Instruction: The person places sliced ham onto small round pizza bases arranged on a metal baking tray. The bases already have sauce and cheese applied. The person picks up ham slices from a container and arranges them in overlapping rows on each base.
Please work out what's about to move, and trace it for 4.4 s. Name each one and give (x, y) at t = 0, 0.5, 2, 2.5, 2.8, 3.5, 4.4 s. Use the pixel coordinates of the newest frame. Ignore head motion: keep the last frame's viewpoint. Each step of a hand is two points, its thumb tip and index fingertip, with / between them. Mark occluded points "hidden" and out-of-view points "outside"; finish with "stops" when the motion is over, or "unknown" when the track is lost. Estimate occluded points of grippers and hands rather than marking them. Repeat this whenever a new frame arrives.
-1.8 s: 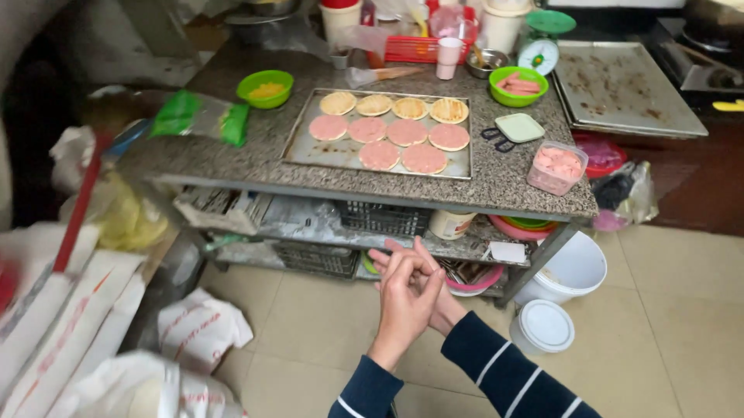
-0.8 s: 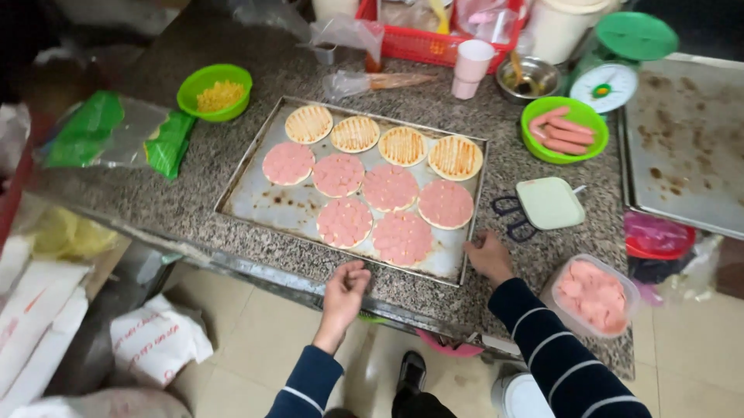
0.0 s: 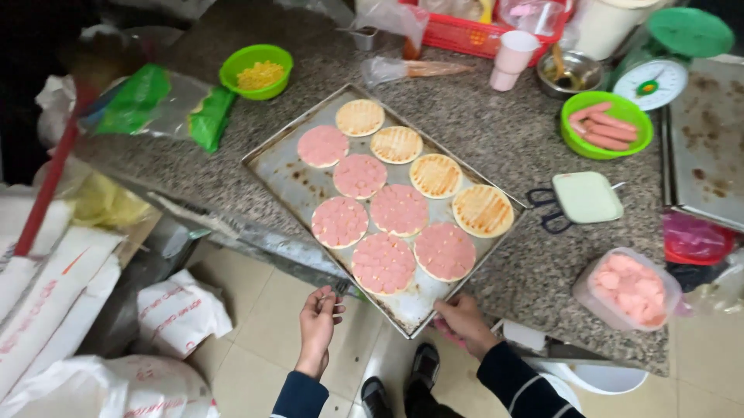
metal baking tray with mini pizzas: (386, 203) (355, 222) (296, 259) (320, 219) (354, 208) (396, 183) (396, 174)
left hand: (330, 295)/(331, 289) (244, 350)/(254, 340) (197, 370)/(217, 369) (173, 222)/(186, 255) (231, 166)/(234, 186) (294, 125)/(289, 148) (473, 234)/(480, 227)
right hand: (436, 307)/(439, 315) (324, 349)/(327, 347) (400, 209)/(404, 213) (417, 254)/(417, 263) (418, 269)/(418, 278) (412, 254)/(410, 258) (671, 294)/(668, 293)

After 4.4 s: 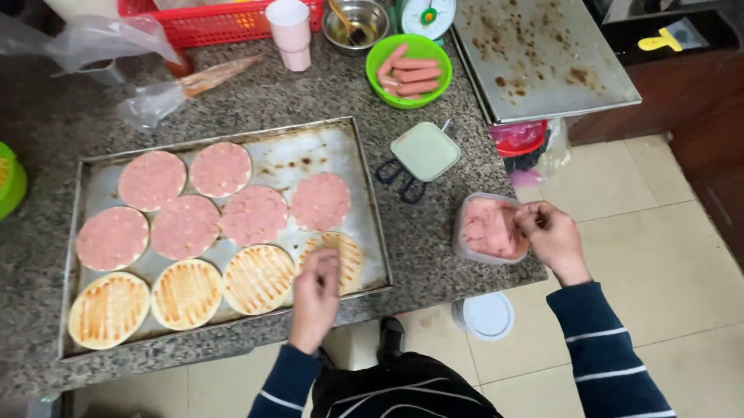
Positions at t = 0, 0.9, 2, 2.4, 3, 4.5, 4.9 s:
handful of pink ham slices: hidden (508, 217) (503, 211) (453, 229) (281, 266) (104, 310) (122, 287)
left hand: (334, 264)/(337, 252) (404, 277)/(410, 275) (400, 286)/(404, 283) (400, 273)/(405, 268) (267, 275)/(262, 264) (84, 311)/(83, 310) (68, 289)/(75, 291)
right hand: (520, 215)/(518, 213) (504, 221)/(504, 211) (495, 209)/(495, 202) (460, 215)/(443, 221) (283, 256)/(280, 252) (99, 300)/(106, 298) (119, 273)/(128, 273)

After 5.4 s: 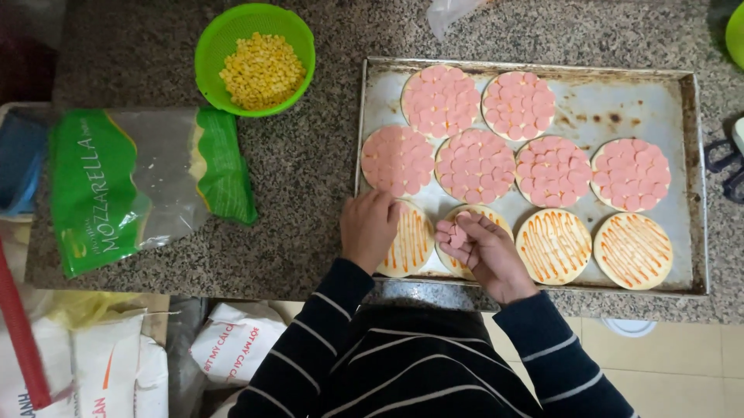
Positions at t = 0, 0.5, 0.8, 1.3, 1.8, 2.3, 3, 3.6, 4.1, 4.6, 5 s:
handful of pink ham slices: (453, 233) (454, 234) (445, 227) (440, 226) (452, 229) (454, 230) (429, 244) (442, 245) (444, 248) (436, 250) (430, 249)
left hand: (400, 206)/(390, 210) (398, 199)/(387, 205) (432, 222)/(424, 221) (429, 243)/(427, 239) (401, 223)/(395, 224) (403, 211)/(387, 222) (424, 234)/(416, 230) (404, 236)/(396, 238) (400, 235)/(386, 244) (434, 252)/(432, 241) (425, 246)/(420, 246)
right hand: (459, 217)/(458, 220) (459, 215)/(458, 219) (451, 211)/(452, 213) (440, 218)/(438, 216) (451, 219)/(452, 221) (456, 218)/(455, 222) (431, 232)/(420, 239) (446, 240)/(433, 229) (434, 244)/(428, 238) (452, 224)/(422, 234) (437, 232)/(419, 241)

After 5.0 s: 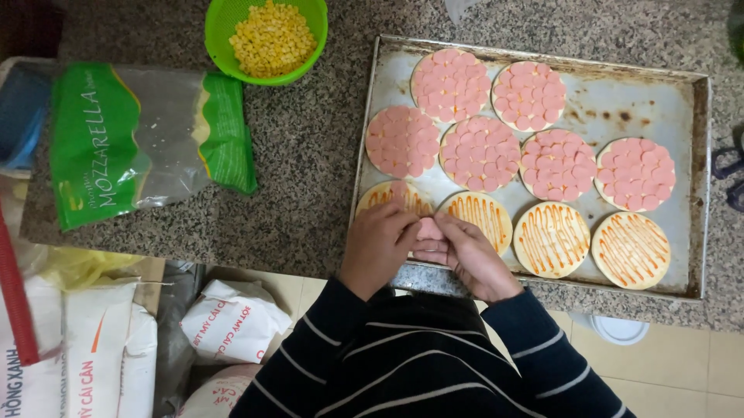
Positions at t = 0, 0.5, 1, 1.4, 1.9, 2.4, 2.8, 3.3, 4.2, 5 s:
handful of pink ham slices: (428, 230) (431, 233) (436, 229) (435, 233) (426, 235) (433, 238) (434, 240) (435, 237) (452, 213) (520, 197)
left hand: (423, 226)/(418, 227) (427, 238)/(426, 232) (394, 231)/(390, 235) (395, 230)/(386, 233) (407, 222)/(403, 226) (376, 231)/(376, 237) (397, 247)/(385, 256) (422, 241)/(412, 242) (384, 171)/(379, 174) (449, 140)/(443, 143)
right hand: (436, 213)/(417, 222) (433, 219)/(424, 228) (441, 222)/(434, 221) (439, 225)/(432, 224) (432, 223)/(424, 229) (437, 227)/(430, 232) (440, 223)/(433, 234) (440, 222)/(434, 237) (456, 202)/(449, 214) (533, 189)/(525, 194)

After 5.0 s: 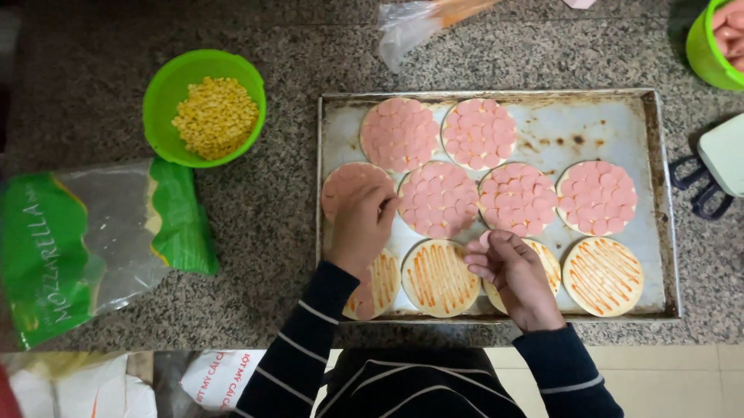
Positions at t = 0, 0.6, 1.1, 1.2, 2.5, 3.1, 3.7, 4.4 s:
handful of pink ham slices: (482, 243) (524, 257) (558, 244) (560, 235) (553, 220) (466, 253) (365, 280) (405, 266)
left hand: (401, 199)/(397, 201) (456, 207)/(452, 210) (468, 207)/(459, 207) (467, 203)/(460, 201) (513, 138)/(497, 155) (465, 249)/(458, 246) (359, 280)/(354, 276) (351, 253)/(346, 253)
right hand: (493, 234)/(486, 239) (536, 251)/(525, 256) (570, 236)/(557, 240) (571, 228)/(560, 232) (564, 213)/(551, 216) (469, 247)/(456, 249) (371, 272)/(364, 274) (411, 264)/(399, 245)

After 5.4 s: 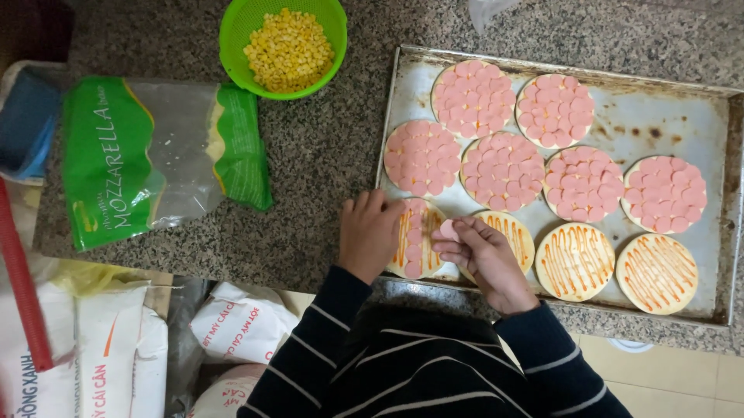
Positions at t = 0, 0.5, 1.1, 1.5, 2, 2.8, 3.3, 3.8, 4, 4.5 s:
handful of pink ham slices: (448, 231) (442, 230) (441, 231) (444, 230) (441, 232) (413, 244) hidden hidden hidden hidden
left hand: (402, 217)/(400, 214) (405, 212)/(402, 214) (381, 214)/(378, 217) (389, 215)/(378, 222) (389, 218)/(380, 225) (410, 239)/(404, 241) (381, 223)/(374, 233) (377, 223)/(365, 228) (385, 239)/(379, 236) (382, 240)/(383, 237)
right hand: (457, 225)/(447, 224) (453, 224)/(439, 223) (441, 228)/(432, 221) (447, 229)/(437, 223) (442, 229)/(433, 227) (418, 249)/(410, 244) (428, 243)/(417, 244) (430, 241)/(417, 243) (434, 239)/(421, 240) (450, 243)/(437, 245)

